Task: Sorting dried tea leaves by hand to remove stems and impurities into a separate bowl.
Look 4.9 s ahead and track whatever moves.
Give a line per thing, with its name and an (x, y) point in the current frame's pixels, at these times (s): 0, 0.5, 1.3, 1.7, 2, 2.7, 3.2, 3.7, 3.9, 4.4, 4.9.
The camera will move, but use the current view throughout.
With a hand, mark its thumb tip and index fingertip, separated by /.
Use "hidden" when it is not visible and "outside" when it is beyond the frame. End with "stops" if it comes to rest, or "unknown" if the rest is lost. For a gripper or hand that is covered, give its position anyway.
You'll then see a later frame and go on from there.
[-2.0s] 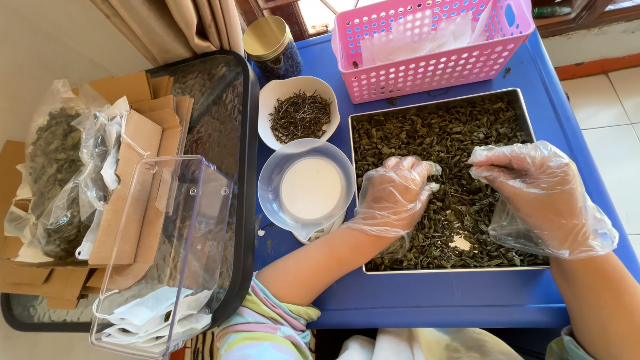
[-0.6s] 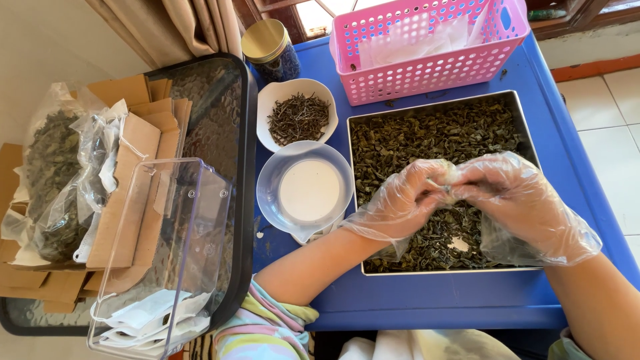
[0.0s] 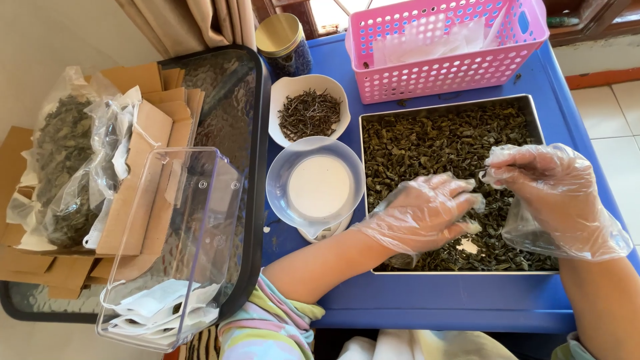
small bunch of dried tea stems: (483, 175) (464, 168) hidden hidden hidden hidden hidden hidden hidden hidden hidden
left hand: (477, 226)/(477, 198) (460, 238)/(477, 205) (457, 222)/(471, 213) (476, 247)/(481, 233) (483, 295)/(486, 259) (467, 274)/(495, 257) (466, 278)/(495, 251) (484, 294)/(490, 261) (487, 245)/(500, 230) (459, 212)/(442, 200) (437, 198)/(453, 177)
right hand: (493, 172)/(495, 165) (471, 169)/(469, 160) (307, 88)/(296, 77) (408, 157)/(388, 148) (416, 243)/(393, 215) (472, 156)/(453, 133) (501, 170)/(486, 159) (476, 165)/(470, 149) (485, 165)/(479, 154) (493, 161)/(481, 155) (490, 158)/(477, 145)

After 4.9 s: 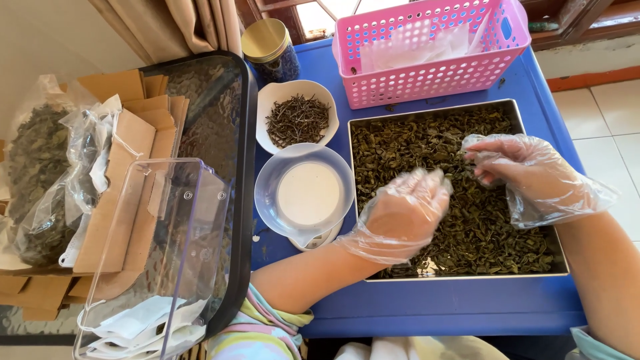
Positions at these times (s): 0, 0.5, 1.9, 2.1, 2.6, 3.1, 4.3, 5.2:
small bunch of dried tea stems: (470, 160) (468, 157) hidden hidden (449, 185) (478, 157) (451, 199) (472, 162)
left hand: (429, 204)/(444, 184) (426, 188)/(422, 183) (423, 182)/(425, 162) (436, 184)/(428, 166) (441, 192)/(434, 183) (440, 204)/(429, 188) (449, 206)/(447, 191) (430, 213)/(438, 200)
right hand: (480, 164)/(467, 151) (477, 163)/(469, 148) (476, 168)/(464, 151) (461, 183)/(451, 163) (464, 191)/(454, 180) (484, 154)/(481, 149) (460, 206)/(447, 198) (481, 161)/(473, 156)

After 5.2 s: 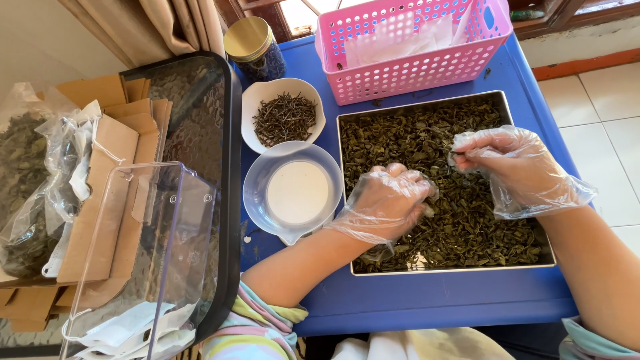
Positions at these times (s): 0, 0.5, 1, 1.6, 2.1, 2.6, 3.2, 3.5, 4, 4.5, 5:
small bunch of dried tea stems: (457, 153) (442, 173) (436, 184) (440, 166) (460, 148) (469, 146) (467, 146) (453, 159) (444, 167) (444, 187) (443, 169)
left hand: (417, 206)/(425, 193) (424, 183)/(431, 173) (425, 185)/(430, 171) (404, 178)/(424, 157) (420, 202)/(443, 173) (430, 194)/(410, 196) (405, 188)/(419, 188) (423, 180)/(433, 167) (420, 179)/(429, 161) (430, 190)/(448, 175) (422, 175)/(431, 160)
right hand: (467, 152)/(458, 148) (453, 177)/(445, 167) (449, 198)/(437, 180) (453, 170)/(446, 162) (467, 152)/(461, 143) (479, 146)/(472, 140) (477, 146)/(472, 141) (462, 162)/(457, 156) (455, 169)/(448, 164) (449, 194)/(444, 188) (457, 178)/(460, 172)

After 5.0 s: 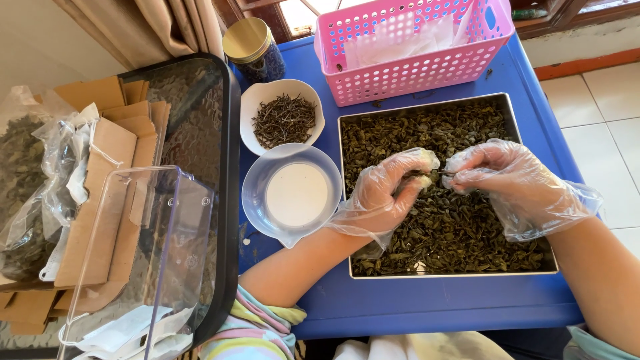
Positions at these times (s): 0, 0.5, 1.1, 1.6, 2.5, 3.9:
small bunch of dried tea stems: (443, 173) (467, 155) (487, 137) (487, 138) (487, 139) (440, 182)
left hand: (421, 179)/(430, 164) (404, 176)/(424, 164) (438, 234)/(449, 199) (406, 191)/(418, 184) (404, 170)/(415, 155) (430, 188)/(436, 179)
right hand: (457, 182)/(460, 176) (473, 155)/(480, 151) (492, 133)/(498, 134) (492, 136)/(496, 134) (491, 137)/(495, 137) (452, 185)/(450, 181)

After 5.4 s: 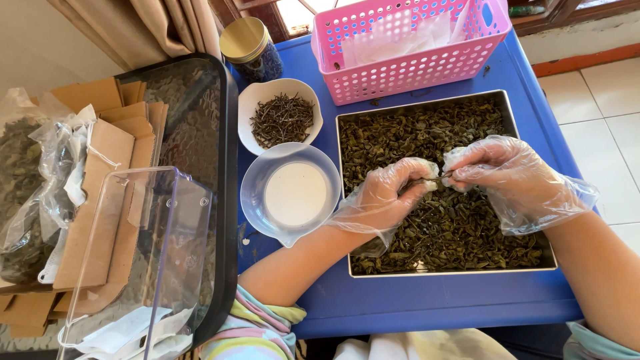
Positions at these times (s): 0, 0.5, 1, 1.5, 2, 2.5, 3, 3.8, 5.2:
small bunch of dried tea stems: (442, 177) (438, 186) (453, 169) (448, 177) (408, 113) hidden hidden hidden hidden
left hand: (431, 186)/(432, 173) (430, 194)/(437, 181) (426, 187)/(433, 173) (438, 202)/(437, 160) (435, 224)/(441, 182) (432, 224)/(442, 191) (430, 217)/(450, 202) (425, 221)/(425, 216) (387, 192)/(407, 143)
right hand: (457, 179)/(453, 172) (449, 192)/(440, 182) (461, 171)/(457, 166) (462, 179)/(455, 174) (413, 110)/(407, 110) (263, 95)/(258, 92) (396, 169)/(383, 161) (452, 190)/(431, 144) (455, 166)/(451, 137)

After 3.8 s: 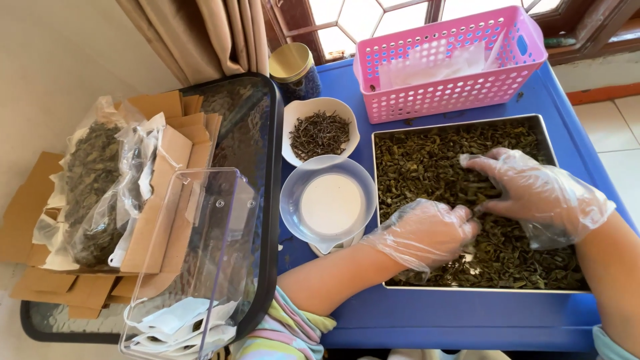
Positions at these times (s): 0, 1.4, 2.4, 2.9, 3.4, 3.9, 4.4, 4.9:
small bunch of dried tea stems: hidden hidden hidden (468, 183) (474, 168) (468, 184) (484, 161) (477, 164)
left hand: (460, 236)/(460, 232) (422, 205)/(445, 160) (446, 218)/(448, 193) (451, 225)/(451, 198) stops
right hand: (485, 209)/(464, 164) (489, 186)/(485, 158) (470, 197)/(462, 187) (477, 187)/(472, 182) (484, 175)/(474, 166) (478, 190)/(469, 181) (497, 159)/(485, 155) (486, 166)/(476, 159)

